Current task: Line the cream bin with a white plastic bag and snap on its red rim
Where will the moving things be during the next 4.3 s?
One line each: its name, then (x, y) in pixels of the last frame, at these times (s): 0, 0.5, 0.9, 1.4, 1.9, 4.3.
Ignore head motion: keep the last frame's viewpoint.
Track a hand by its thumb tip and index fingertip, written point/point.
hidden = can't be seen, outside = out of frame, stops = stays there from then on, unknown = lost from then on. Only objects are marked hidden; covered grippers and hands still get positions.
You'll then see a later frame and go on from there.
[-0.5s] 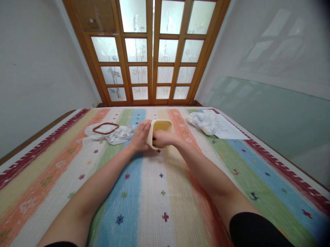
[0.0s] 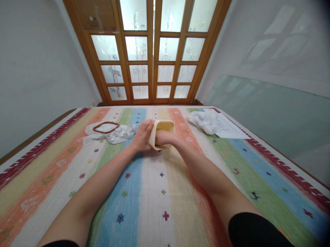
cream plastic bin: (161, 132) (160, 130) (158, 127) (161, 131) (160, 129) (154, 127)
left hand: (158, 147)/(155, 122) (158, 145)/(153, 120) (156, 143)/(149, 118) (157, 146)/(154, 121) (157, 144)/(152, 119) (150, 138)/(146, 118)

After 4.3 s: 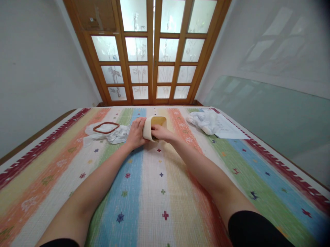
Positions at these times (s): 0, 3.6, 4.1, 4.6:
cream plastic bin: (154, 128) (154, 127) (160, 133) (156, 128)
left hand: (150, 138)/(146, 119) (152, 140)/(147, 119) (154, 143)/(154, 123) (152, 140)/(148, 119)
right hand: (148, 133)/(144, 134) (155, 138)/(154, 142) unknown

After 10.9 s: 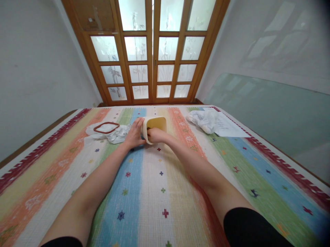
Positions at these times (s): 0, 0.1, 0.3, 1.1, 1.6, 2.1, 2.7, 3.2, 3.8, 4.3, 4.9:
cream plastic bin: (154, 128) (153, 127) (151, 126) (154, 125) (158, 129) (160, 130) (159, 131) (154, 124) (149, 123) (146, 123) (149, 122)
grey cleaning cloth: hidden (148, 131) (147, 136) (149, 122) (153, 124) hidden hidden (153, 129) (170, 112) (173, 126) hidden
right hand: (146, 138)/(145, 137) (148, 138)/(147, 138) (151, 138)/(150, 141) (151, 123)/(152, 122) (145, 134)/(147, 129) unknown

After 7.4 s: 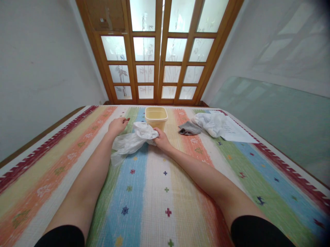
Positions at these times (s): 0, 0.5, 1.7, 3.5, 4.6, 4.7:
white plastic bag: (134, 140) (135, 144) (145, 127) (156, 134) (149, 126) (148, 126)
red bin rim: (123, 123) (123, 131) stops
left hand: (128, 121)/(126, 124) (132, 125)/(131, 126) (141, 127)/(142, 124) (146, 131)/(153, 125) (133, 119)/(139, 112) (132, 117)/(137, 111)
right hand: (151, 136)/(150, 133) (151, 135)/(151, 131) (161, 124)/(159, 118) unknown

